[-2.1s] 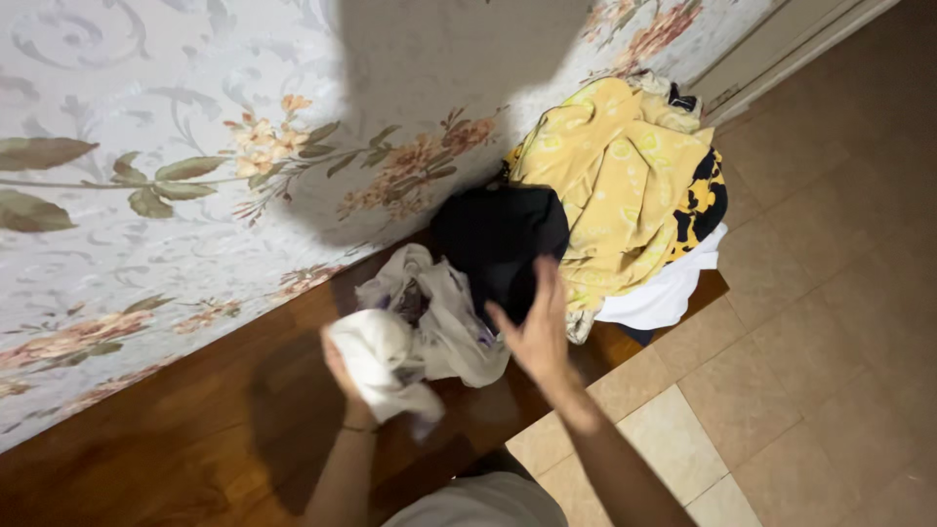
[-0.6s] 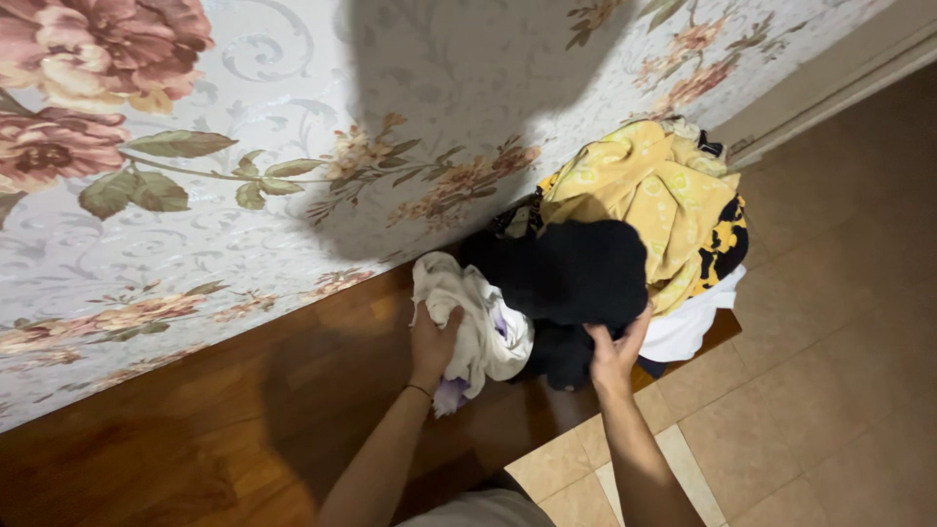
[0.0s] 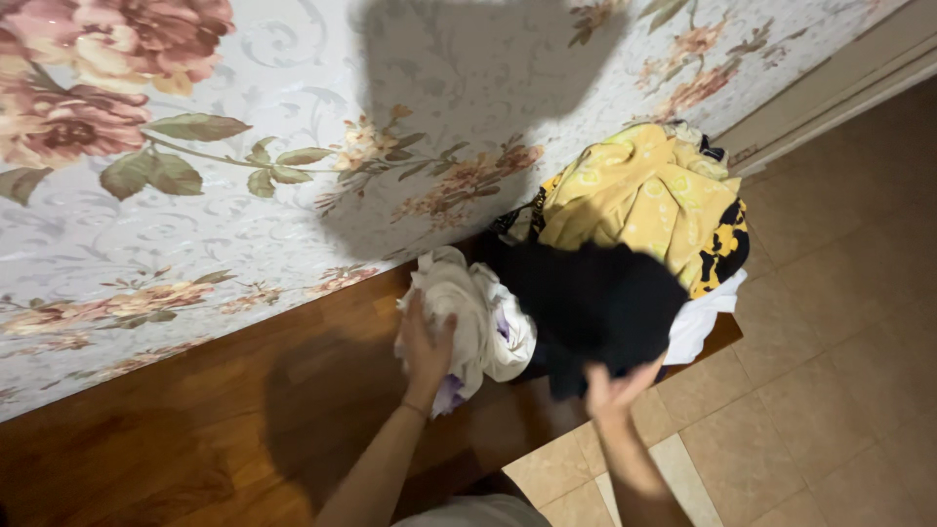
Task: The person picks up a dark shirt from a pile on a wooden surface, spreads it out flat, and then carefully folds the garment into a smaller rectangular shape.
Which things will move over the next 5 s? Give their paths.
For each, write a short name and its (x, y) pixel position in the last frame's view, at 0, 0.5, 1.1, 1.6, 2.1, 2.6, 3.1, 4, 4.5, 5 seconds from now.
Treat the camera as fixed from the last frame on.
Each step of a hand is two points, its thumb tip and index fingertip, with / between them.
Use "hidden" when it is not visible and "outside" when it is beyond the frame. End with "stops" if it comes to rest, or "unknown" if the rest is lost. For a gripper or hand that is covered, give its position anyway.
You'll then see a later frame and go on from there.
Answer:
black shirt with embroidered sleeves: (597, 307) (374, 391) (216, 373) (169, 371) (195, 353) (187, 371) (185, 390) (234, 431) (216, 452) (204, 409)
white garment with purple print: (468, 325) (520, 312) (495, 311) (508, 328) stops
left hand: (453, 311)/(421, 287) (353, 377)/(367, 369) (176, 402)/(130, 358) (173, 381)/(155, 343) (184, 354)/(167, 317) (184, 368)/(167, 335) (182, 386)/(169, 357) (140, 390)/(71, 342) (95, 359)/(86, 353) outside
right hand: (594, 363)/(658, 329) (467, 397)/(469, 364) (457, 363)/(487, 322) (227, 428)/(201, 369) (237, 401)/(223, 350) (235, 383)/(227, 358) (225, 401)/(221, 375) (290, 379)/(304, 356) (255, 393)/(265, 367) (334, 326)/(346, 312)

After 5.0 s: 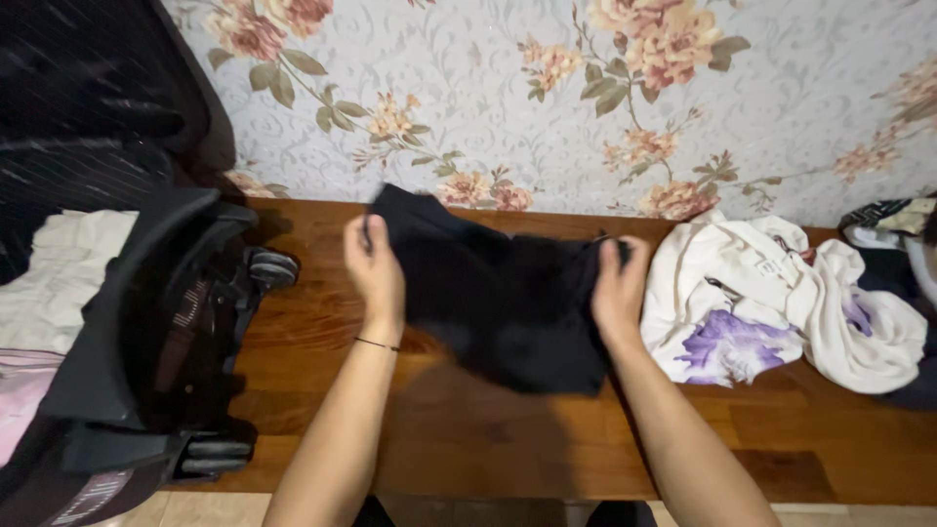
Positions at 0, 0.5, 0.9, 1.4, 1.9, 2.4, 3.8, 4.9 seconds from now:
black shirt with embroidered sleeves: (498, 300) (510, 299) (508, 289) (504, 282) (528, 273) (518, 268) (559, 300) (536, 312)
left hand: (378, 219)/(383, 221) (448, 248)/(454, 224) (479, 273)/(486, 262) (471, 256)/(459, 247) (479, 272)/(466, 260) (533, 325)/(516, 316) (514, 313)/(490, 304) (490, 285)/(490, 254)
right hand: (609, 246)/(614, 240) (585, 266)/(624, 230) (586, 265)/(582, 259) (585, 264)/(582, 253) (692, 238)/(696, 225) (560, 309)/(556, 267) (646, 260)/(647, 237) (599, 295)/(617, 287)

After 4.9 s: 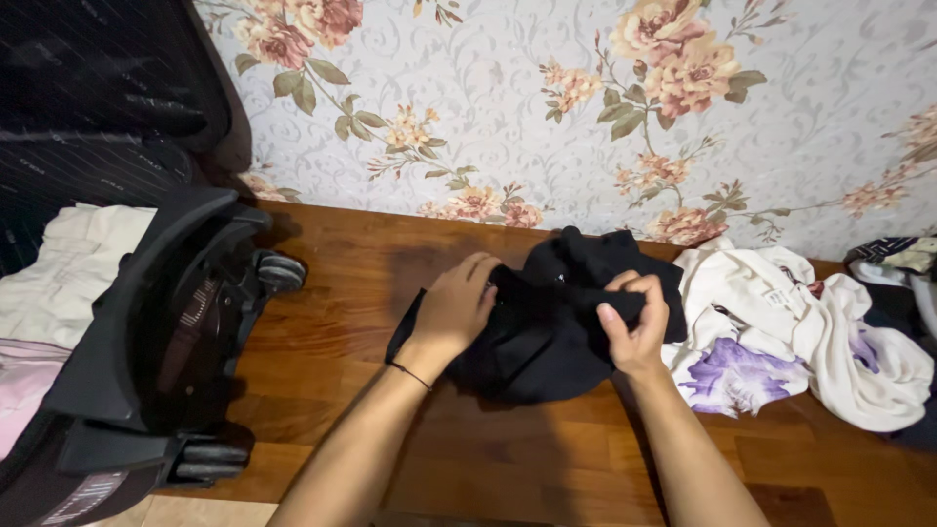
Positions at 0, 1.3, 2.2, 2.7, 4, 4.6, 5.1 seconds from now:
black shirt with embroidered sleeves: (542, 322) (514, 301) (475, 320) (457, 303) (456, 296) (450, 290) (450, 290)
white garment with purple print: (794, 331) (794, 331) (794, 331) (794, 331) (794, 331) (725, 342) outside
left hand: (496, 292)/(497, 261) (467, 251)/(442, 209) (472, 281)/(462, 254) (413, 234)/(393, 223) (480, 247)/(448, 202) (492, 273)/(477, 229) (502, 270)/(492, 247)
right hand: (606, 307)/(625, 300) (567, 285)/(588, 261) (600, 266)/(599, 269) (574, 279)/(572, 281) (601, 277)/(618, 244) (724, 345)/(744, 304) outside

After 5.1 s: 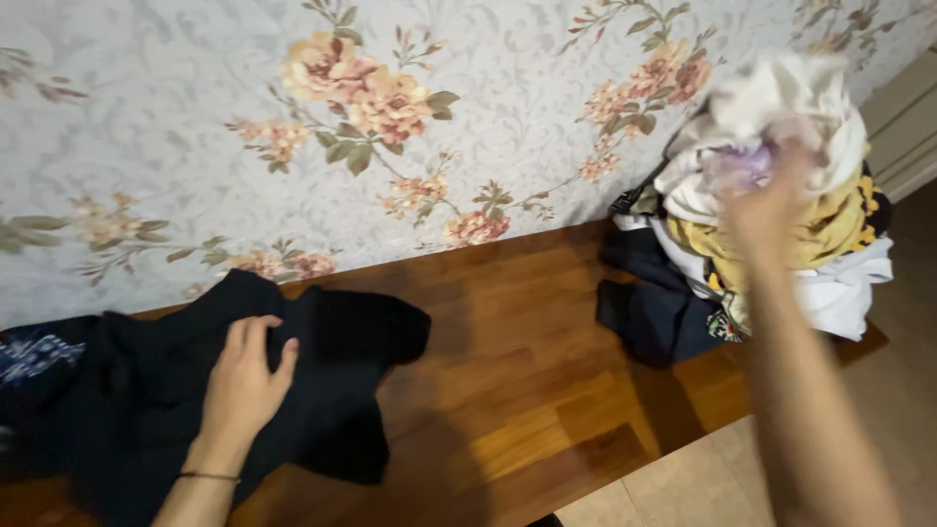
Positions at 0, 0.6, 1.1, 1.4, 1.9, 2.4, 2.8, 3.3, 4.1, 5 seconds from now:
black shirt with embroidered sleeves: (220, 388) (220, 399) (236, 387) (236, 387) (236, 387) (236, 387) (236, 387) (260, 378) (239, 387) (242, 357)
white garment with purple print: (761, 146) (616, 205) (616, 205) (637, 269) (826, 69) (852, 123) hidden hidden hidden hidden
left hand: (292, 342)/(274, 322) (300, 354)/(290, 333) (316, 367)/(308, 346) (326, 355)/(318, 332) (322, 359)/(313, 338) (328, 356)/(320, 335) (332, 357)/(312, 321) (330, 376)/(324, 356) (210, 335)/(190, 325) (309, 356)/(286, 328)
right hand: (726, 163)/(778, 130) (347, 321)/(355, 310) (379, 309)/(401, 268) (590, 288)/(644, 236) (858, 97)/outside (719, 204)/(743, 171) (503, 279)/(507, 248) (396, 306)/(396, 289) (396, 308)/(393, 311) (397, 310)/(417, 261)

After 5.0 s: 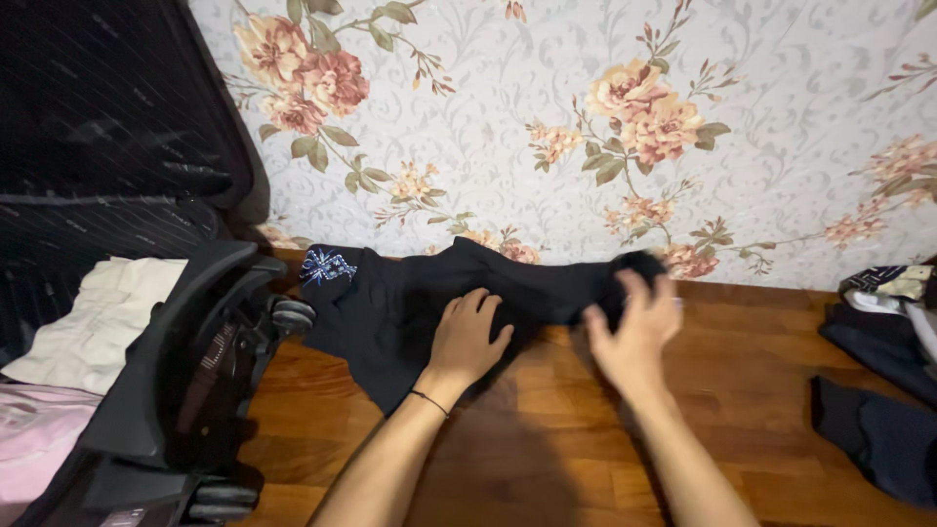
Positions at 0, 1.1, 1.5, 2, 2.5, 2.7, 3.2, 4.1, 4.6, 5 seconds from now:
black shirt with embroidered sleeves: (454, 310) (465, 313) (466, 314) (483, 320) (496, 311) (497, 314) (503, 307) (515, 336) (507, 324) (516, 321)
left hand: (507, 328)/(496, 298) (530, 328)/(526, 320) (535, 333)/(529, 328) (554, 377)/(534, 346) (506, 314)/(509, 307) (466, 288)/(463, 281) (539, 374)/(530, 316) (484, 298)/(495, 279) (486, 292)/(483, 287) (448, 289)/(470, 309)
right hand: (592, 314)/(626, 276) (520, 381)/(536, 346) (536, 355)/(549, 350) (593, 304)/(590, 309) (580, 317)/(605, 291) (528, 367)/(538, 320) (627, 300)/(598, 297) (567, 326)/(573, 311) (539, 364)/(553, 339) (610, 319)/(592, 311)

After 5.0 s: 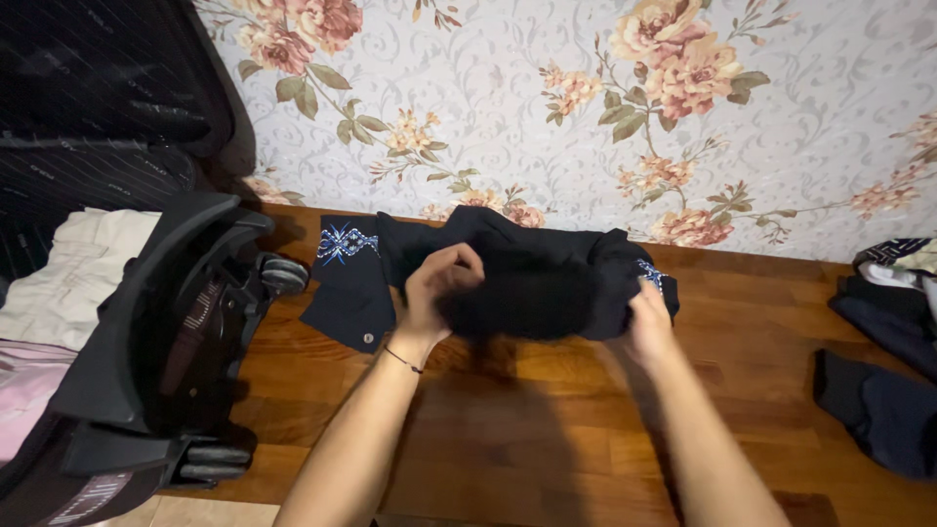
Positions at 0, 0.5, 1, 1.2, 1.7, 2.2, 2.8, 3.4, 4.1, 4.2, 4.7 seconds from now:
black shirt with embroidered sleeves: (520, 285) (504, 355) (498, 357) (495, 358) (510, 359) (526, 368) (537, 368) (572, 353) (544, 361) (538, 363) (548, 362)
left hand: (450, 249)/(473, 272) (525, 335)/(524, 311) (500, 292)/(505, 278) (521, 320)/(518, 295) (510, 286)/(491, 259) (503, 306)/(467, 288) (498, 305)/(469, 266) (464, 273)/(437, 232) (481, 287)/(445, 250) (476, 282)/(440, 248) (584, 453)/(583, 434)
right hand: (618, 287)/(599, 278) (602, 285)/(646, 250) (581, 290)/(595, 280) (660, 251)/(671, 247) (548, 315)/(562, 283) (559, 314)/(571, 283) (543, 319)/(564, 274) (565, 326)/(597, 278) (550, 320)/(587, 276) (537, 328)/(568, 279) (580, 319)/(595, 275)

